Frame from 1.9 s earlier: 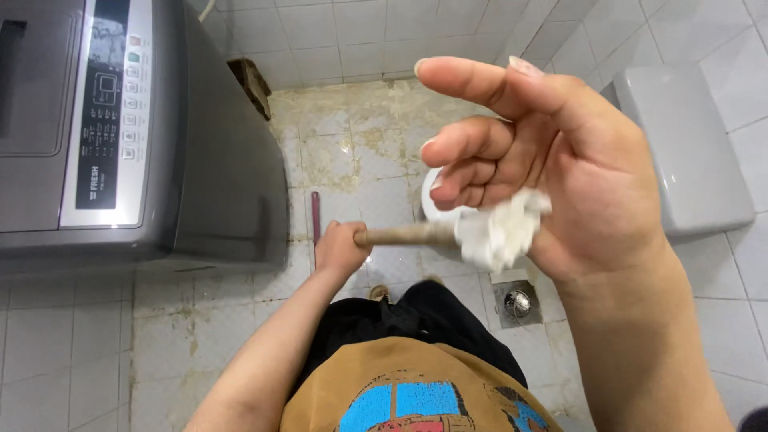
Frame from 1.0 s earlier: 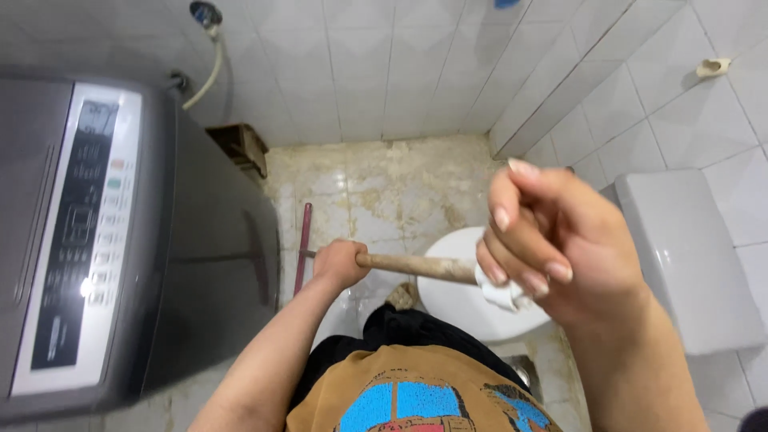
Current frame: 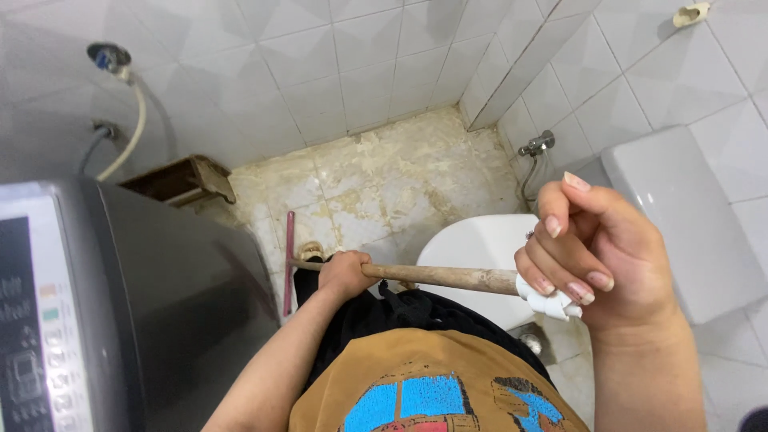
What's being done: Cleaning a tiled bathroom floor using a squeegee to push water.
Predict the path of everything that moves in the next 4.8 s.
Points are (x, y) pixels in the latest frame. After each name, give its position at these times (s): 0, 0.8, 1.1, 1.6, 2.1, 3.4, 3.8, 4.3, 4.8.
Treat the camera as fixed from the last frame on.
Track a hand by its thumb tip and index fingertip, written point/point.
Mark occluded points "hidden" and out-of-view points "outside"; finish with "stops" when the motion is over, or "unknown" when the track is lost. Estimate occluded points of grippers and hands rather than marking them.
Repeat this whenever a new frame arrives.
pink squeegee with wooden handle: (377, 271) (314, 180) (326, 199) (323, 206) (326, 196) (477, 217) (494, 180) (478, 145) (453, 145)
left hand: (380, 277)/(368, 276) (343, 213)/(335, 206) (320, 210)/(319, 198) (313, 214)/(314, 206) (342, 233)/(338, 226) (445, 232)/(448, 233) (471, 193)/(478, 194) (463, 166)/(463, 170) (433, 162)/(438, 170)
right hand: (580, 177)/(568, 228) (488, 121)/(412, 125) (389, 104)/(376, 69) (245, 140)/(238, 123) (353, 209)/(322, 170) (546, 289)/(535, 282) (499, 251)/(503, 220) (457, 145)/(467, 149) (438, 129)/(448, 141)

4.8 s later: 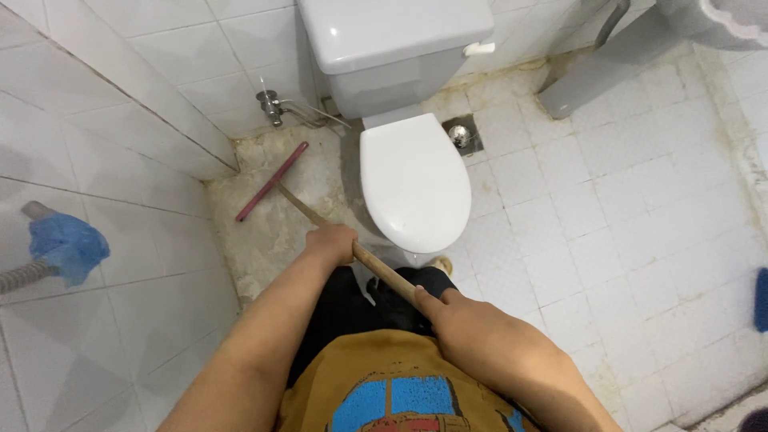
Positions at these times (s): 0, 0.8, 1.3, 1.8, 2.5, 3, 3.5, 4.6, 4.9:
pink squeegee with wooden handle: (364, 256) (455, 282) (520, 293) (525, 302) (576, 363) (567, 376) (584, 375) (734, 338) (746, 320)
left hand: (348, 255)/(354, 248) (434, 282)/(419, 270) (498, 287)/(472, 278) (504, 293)/(481, 287) (542, 359)/(534, 344) (539, 360)/(532, 350) (541, 353)/(535, 349) (645, 324)/(637, 322) (656, 308)/(647, 305)
right hand: (441, 327)/(421, 297) (589, 341)/(579, 333) (691, 341)/(662, 324) (707, 360)/(664, 330) outside/(737, 420) outside outside outside outside

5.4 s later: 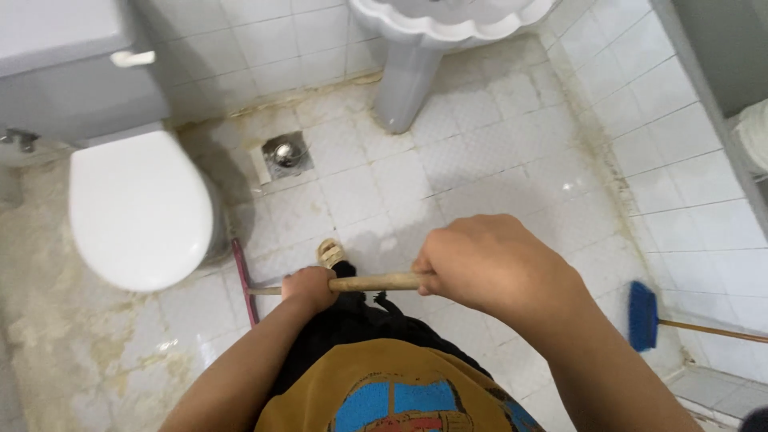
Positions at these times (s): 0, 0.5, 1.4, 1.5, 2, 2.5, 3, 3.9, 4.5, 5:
pink squeegee with wooden handle: (342, 284) (370, 199) (416, 145) (420, 138) (399, 116) (314, 31) (266, 8) (296, 44) (323, 35) outside
left hand: (335, 288)/(334, 286) (357, 220)/(358, 221) (392, 176)/(387, 178) (396, 171)/(392, 174) (377, 155)/(374, 158) (313, 86)/(310, 87) (281, 67)/(281, 68) (313, 97)/(306, 96) (342, 83)/(335, 80) (265, 48)/(262, 51)
right hand: (426, 292)/(431, 286) (478, 190)/(471, 180) (536, 82)/(505, 85) (538, 66)/(507, 70) (509, 26)/(470, 35) outside outside outside outside outside

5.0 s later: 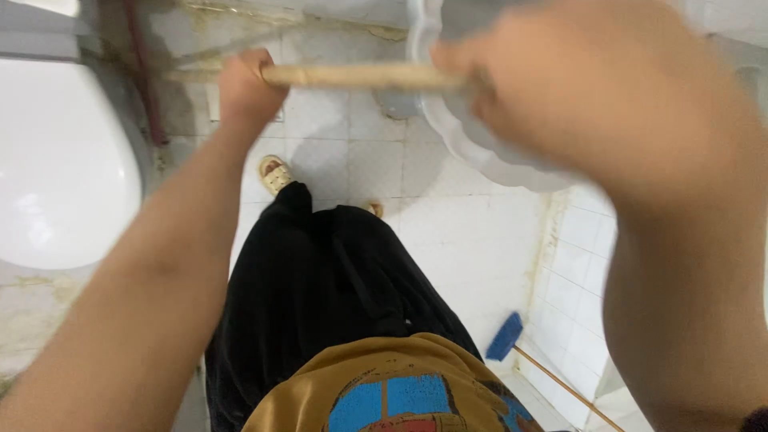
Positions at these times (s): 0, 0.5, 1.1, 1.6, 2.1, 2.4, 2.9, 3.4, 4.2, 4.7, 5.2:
pink squeegee with wooden handle: (281, 74) (343, 135) (392, 198) (399, 215) (335, 164) (354, 176) (405, 211) (326, 237) (397, 211) (384, 296) (425, 193)
left hand: (283, 78)/(277, 78) (336, 146)/(335, 145) (381, 197)/(374, 192) (389, 214)/(378, 211) (325, 162)/(322, 158) (343, 167)/(338, 168) (390, 202)/(387, 200) (334, 215)/(327, 219) (386, 187)/(379, 193) (358, 265)/(351, 262) (405, 166)/(402, 167)
right hand: (487, 92)/(450, 65) (511, 170)/(542, 228) (593, 353)/(562, 295) (559, 366)/(530, 317) (526, 238)/(493, 210) (535, 270)/(499, 233) (613, 342)/(580, 285) (524, 295)/(476, 256) (648, 243)/(600, 200) (511, 295)/(486, 287) (648, 206)/(611, 174)

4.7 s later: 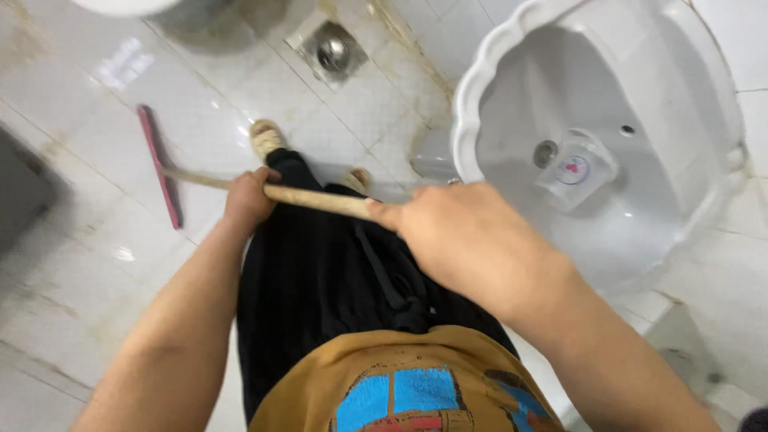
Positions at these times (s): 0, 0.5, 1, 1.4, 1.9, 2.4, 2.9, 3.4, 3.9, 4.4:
pink squeegee with wooden handle: (278, 193) (404, 109) (328, 239) (306, 339) (284, 334) (285, 359) (296, 419) outside outside outside
left hand: (280, 185)/(277, 179) (401, 117)/(398, 118) (335, 225)/(335, 224) (298, 336)/(306, 312) (283, 302)/(291, 292) (281, 317)/(287, 303) (294, 352)/(297, 344) (302, 389)/(306, 381) (309, 393)/(315, 379) (335, 366)/(340, 357)
right hand: (408, 218)/(387, 212) (611, 183)/(590, 151) outside/(480, 377) outside outside outside outside outside outside outside

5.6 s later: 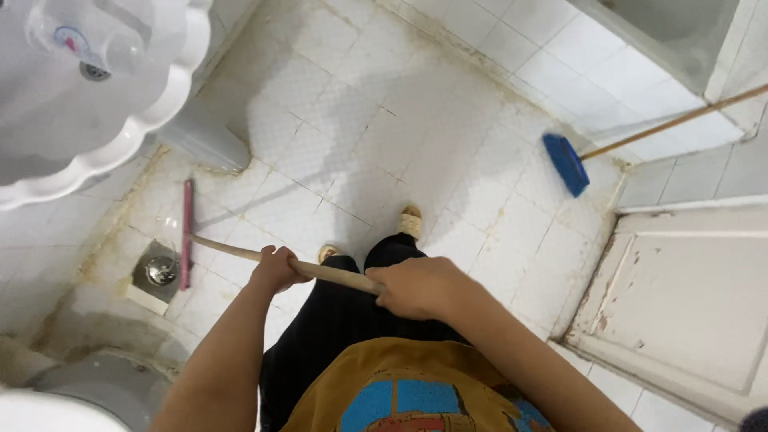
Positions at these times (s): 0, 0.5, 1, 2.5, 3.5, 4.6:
pink squeegee with wooden handle: (306, 269) (416, 243) (470, 182) outside outside (430, 96)
left hand: (310, 280)/(295, 263) (408, 258)/(402, 250) (432, 201)/(430, 189) outside (417, 48)/(419, 47) (411, 121)/(409, 126)
right hand: (382, 299)/(378, 287) (577, 262)/(572, 281) (639, 199)/(614, 211) outside outside (467, 104)/(468, 112)

